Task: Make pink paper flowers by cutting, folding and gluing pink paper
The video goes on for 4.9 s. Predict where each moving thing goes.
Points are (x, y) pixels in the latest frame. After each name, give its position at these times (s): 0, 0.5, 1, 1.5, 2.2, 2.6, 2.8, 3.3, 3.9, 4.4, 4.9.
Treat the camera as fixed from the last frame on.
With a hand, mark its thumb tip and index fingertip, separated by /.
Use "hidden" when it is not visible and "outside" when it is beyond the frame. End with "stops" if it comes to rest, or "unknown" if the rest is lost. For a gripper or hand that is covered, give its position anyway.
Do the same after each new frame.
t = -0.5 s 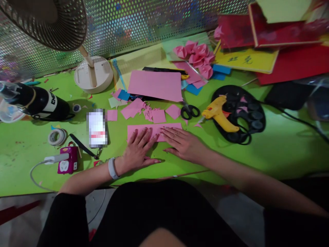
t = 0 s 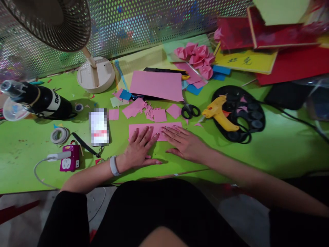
folded pink paper strip: (155, 132) (155, 133) (155, 134) (156, 133) (154, 133) (154, 131) (154, 132) (151, 133) (138, 125) stops
black and yellow utility knife: (166, 70) (166, 70) (166, 70) (166, 70) (166, 70) (166, 70) (166, 70) (166, 70) (166, 70) (164, 72) (187, 67)
left hand: (160, 165)/(159, 134) (139, 169)/(139, 137) (139, 172)/(139, 138) (139, 170)/(139, 138) (149, 145)/(142, 144) (165, 143)/(158, 147) (162, 144)/(152, 146) (126, 137)/(115, 146) (156, 153)/(154, 126) stops
right hand: (166, 151)/(161, 133) (182, 157)/(176, 134) (141, 143)/(151, 146) (172, 141)/(189, 148) (164, 140)/(176, 143) (168, 141)/(177, 142) (167, 141)/(178, 142) (165, 141)/(174, 142) (160, 110)/(166, 112) (169, 79)/(164, 70) (181, 86)/(185, 76)

